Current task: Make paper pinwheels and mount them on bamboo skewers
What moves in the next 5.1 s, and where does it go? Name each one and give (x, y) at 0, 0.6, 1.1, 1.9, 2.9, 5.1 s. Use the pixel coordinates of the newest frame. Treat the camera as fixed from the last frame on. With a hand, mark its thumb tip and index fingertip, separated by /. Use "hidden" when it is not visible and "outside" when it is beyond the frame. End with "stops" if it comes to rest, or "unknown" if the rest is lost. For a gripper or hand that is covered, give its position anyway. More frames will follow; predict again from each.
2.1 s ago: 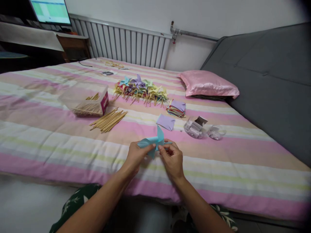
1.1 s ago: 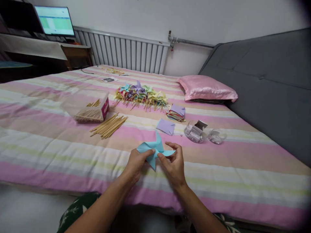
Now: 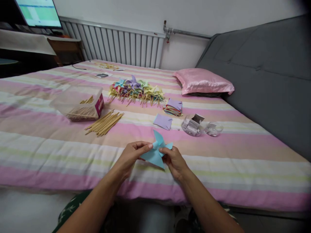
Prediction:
light blue paper pinwheel: (157, 150) (156, 155) (155, 157) (142, 145) (149, 145) (131, 140)
left hand: (154, 147)/(155, 147) (154, 155)/(154, 156) (155, 156)/(153, 158) (143, 144)/(139, 147) (149, 146)/(147, 151) (131, 140)/(126, 146)
right hand: (159, 149)/(161, 151) (156, 154)/(158, 155) (154, 156)/(158, 159) (162, 151)/(163, 143) (153, 152)/(153, 153) unknown

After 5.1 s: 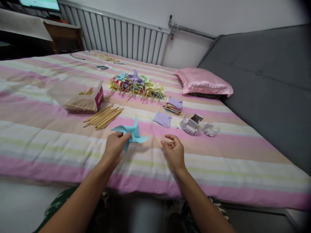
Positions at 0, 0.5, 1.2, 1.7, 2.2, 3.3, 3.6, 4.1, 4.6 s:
light blue paper pinwheel: (131, 135) (113, 139) (136, 142) stops
left hand: (131, 135)/(127, 141) (114, 139)/(110, 143) (135, 143)/(132, 148) (139, 144)/(135, 149) (137, 143)/(134, 148) stops

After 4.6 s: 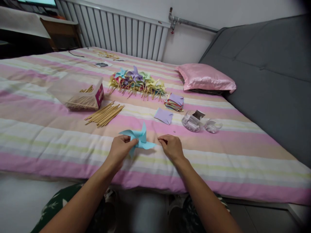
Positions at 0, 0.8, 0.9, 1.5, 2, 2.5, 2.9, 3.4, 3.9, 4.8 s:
light blue paper pinwheel: (139, 140) (139, 140) (139, 140) (141, 139) (148, 140) stops
small metal pin: (158, 139) (158, 138) (158, 138) (159, 138) (150, 146) (151, 145) (152, 145) stops
left hand: (138, 140)/(133, 146) (139, 140)/(134, 146) (139, 140)/(134, 146) (141, 140)/(135, 147) (150, 142)/(146, 149) (152, 143)/(151, 144) stops
right hand: (162, 140)/(157, 139) (160, 138)/(159, 138) (160, 138)/(159, 138) (161, 137)/(160, 136) (152, 145)/(150, 145) (153, 144)/(151, 144) (153, 144)/(152, 145) (153, 144)/(152, 146) (153, 145)/(153, 145) (153, 146)/(152, 146)

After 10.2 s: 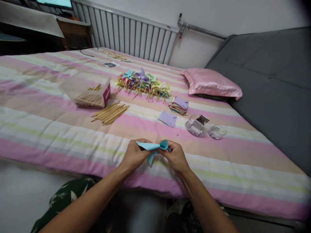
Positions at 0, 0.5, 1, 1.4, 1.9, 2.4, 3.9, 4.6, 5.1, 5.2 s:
light blue paper pinwheel: (156, 147) (156, 147) (158, 145) (158, 146) (157, 146) (158, 147) (157, 147) (163, 142) stops
left hand: (157, 149)/(155, 148) (158, 148)/(155, 148) (160, 146)/(159, 146) (159, 149)/(158, 148) (157, 147)/(156, 149) (158, 149)/(157, 150) (157, 149)/(155, 151) (145, 133)/(146, 134) (113, 118)/(114, 120) (113, 118)/(113, 121)
right hand: (156, 149)/(157, 147) (156, 149)/(157, 147) (159, 146)/(158, 144) (158, 148)/(157, 146) (159, 145)/(156, 146) (159, 145)/(157, 148) (157, 148)/(156, 147) (162, 143)/(162, 143) stops

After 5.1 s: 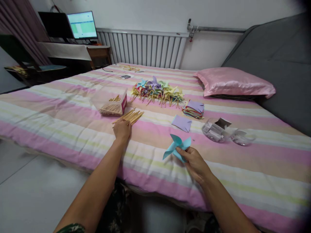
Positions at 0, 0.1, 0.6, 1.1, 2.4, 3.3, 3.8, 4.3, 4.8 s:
light blue paper pinwheel: (177, 148) (178, 147) (178, 146) (192, 143) (184, 148) stops
bamboo skewer: hidden hidden (136, 118) (166, 134) (171, 141) stops
left hand: (131, 123)/(131, 125) (131, 123)/(131, 125) (131, 121)/(132, 121) (156, 138)/(156, 139) (160, 141)/(158, 147) (159, 142)/(159, 148) (160, 143)/(159, 149) stops
right hand: (177, 148)/(176, 148) (177, 147)/(177, 149) (178, 147)/(178, 146) (192, 143)/(190, 141) (190, 146)/(187, 142) stops

